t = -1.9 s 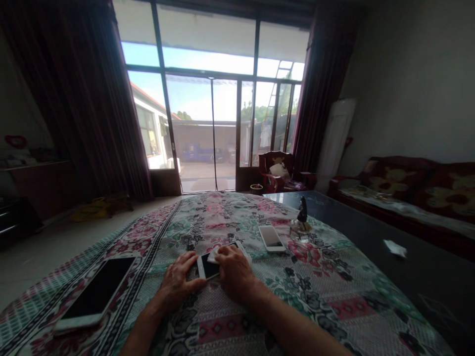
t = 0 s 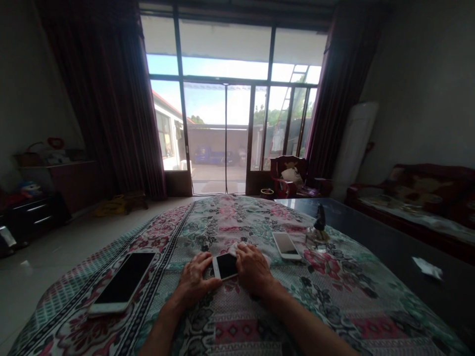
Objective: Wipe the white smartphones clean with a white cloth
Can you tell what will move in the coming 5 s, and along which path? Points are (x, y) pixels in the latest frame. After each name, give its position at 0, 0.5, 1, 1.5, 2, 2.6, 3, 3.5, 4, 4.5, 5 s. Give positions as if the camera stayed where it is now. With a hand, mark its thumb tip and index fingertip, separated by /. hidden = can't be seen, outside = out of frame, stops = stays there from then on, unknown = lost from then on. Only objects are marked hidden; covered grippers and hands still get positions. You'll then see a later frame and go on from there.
white cloth: (234, 248) (224, 263) (246, 246) (252, 264) (247, 250) (246, 250) (230, 262) (246, 260) (217, 270) (232, 254) (228, 256)
right hand: (238, 257)/(234, 253) (229, 272)/(224, 268) (250, 254)/(244, 251) (261, 274)/(251, 267) (255, 257)/(248, 256) (254, 256)/(245, 251) (237, 274)/(228, 268) (251, 261)/(247, 269) (225, 280)/(216, 279) (237, 262)/(230, 259) (234, 261)/(228, 261)

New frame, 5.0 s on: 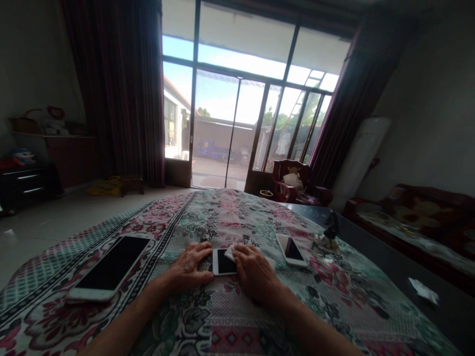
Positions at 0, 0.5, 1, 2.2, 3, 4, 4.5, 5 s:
white cloth: (231, 252) (233, 246) (214, 249) (217, 272) (217, 268) (219, 258) (226, 258) (235, 256)
left hand: (210, 275)/(215, 253) (213, 275)/(216, 254) (211, 275)/(214, 251) (209, 281)/(211, 247) (215, 285)/(219, 254) (209, 281)/(212, 252) (214, 281)/(214, 250) (214, 281)/(213, 250)
right hand: (237, 259)/(230, 257) (238, 255)/(232, 247) (219, 261)/(211, 255) (227, 282)/(215, 275) (226, 277)/(216, 269) (226, 265)/(217, 259) (231, 268)/(223, 258) (242, 263)/(233, 254)

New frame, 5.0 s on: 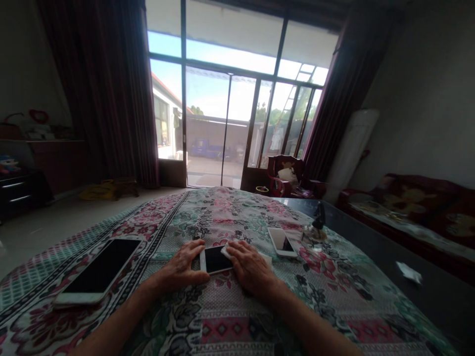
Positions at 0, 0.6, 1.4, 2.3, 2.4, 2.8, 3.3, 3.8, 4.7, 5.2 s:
white cloth: (226, 251) (214, 258) (236, 244) (244, 251) (245, 250) (225, 262) (244, 252) (215, 267) (245, 257) (226, 265)
right hand: (233, 258)/(225, 250) (221, 267)/(212, 258) (240, 248)/(233, 242) (251, 257)/(242, 249) (252, 256)/(243, 251) (230, 276)/(222, 276) (251, 262)/(242, 259) (216, 286)/(209, 282) (249, 262)/(239, 263) (228, 281)/(220, 277)

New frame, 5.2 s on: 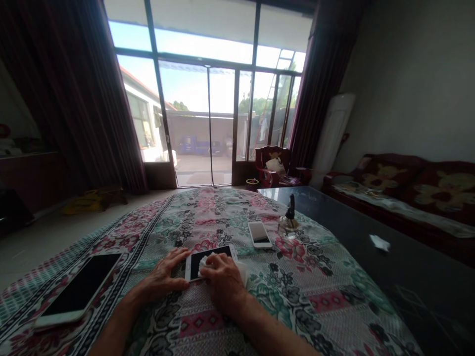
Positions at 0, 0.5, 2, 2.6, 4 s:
white cloth: (205, 264) (225, 246) (222, 245) (223, 254) (198, 259)
right hand: (207, 278)/(199, 276) (231, 252)/(221, 250) (225, 253)/(218, 251) (225, 267)/(214, 263) (204, 268)/(194, 261)

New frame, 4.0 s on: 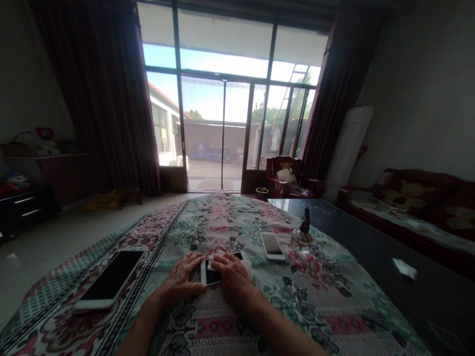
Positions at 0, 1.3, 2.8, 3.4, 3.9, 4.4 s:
white cloth: (212, 264) (205, 260) (204, 259) (207, 260) (216, 261) (206, 262)
right hand: (218, 274)/(208, 266) (213, 270)/(200, 261) (209, 273)/(200, 263) (213, 270)/(203, 267) (220, 265)/(213, 267) (212, 272)/(203, 269)

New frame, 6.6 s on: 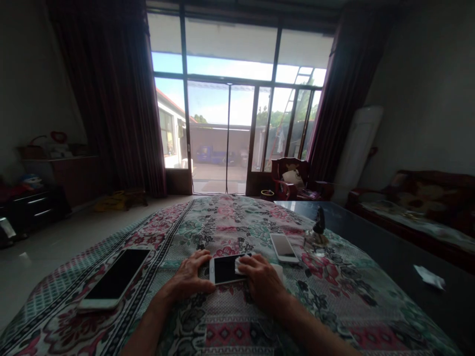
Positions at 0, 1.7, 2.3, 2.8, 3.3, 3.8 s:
white cloth: (240, 264) hidden (246, 252) (252, 267) (247, 254) (243, 263)

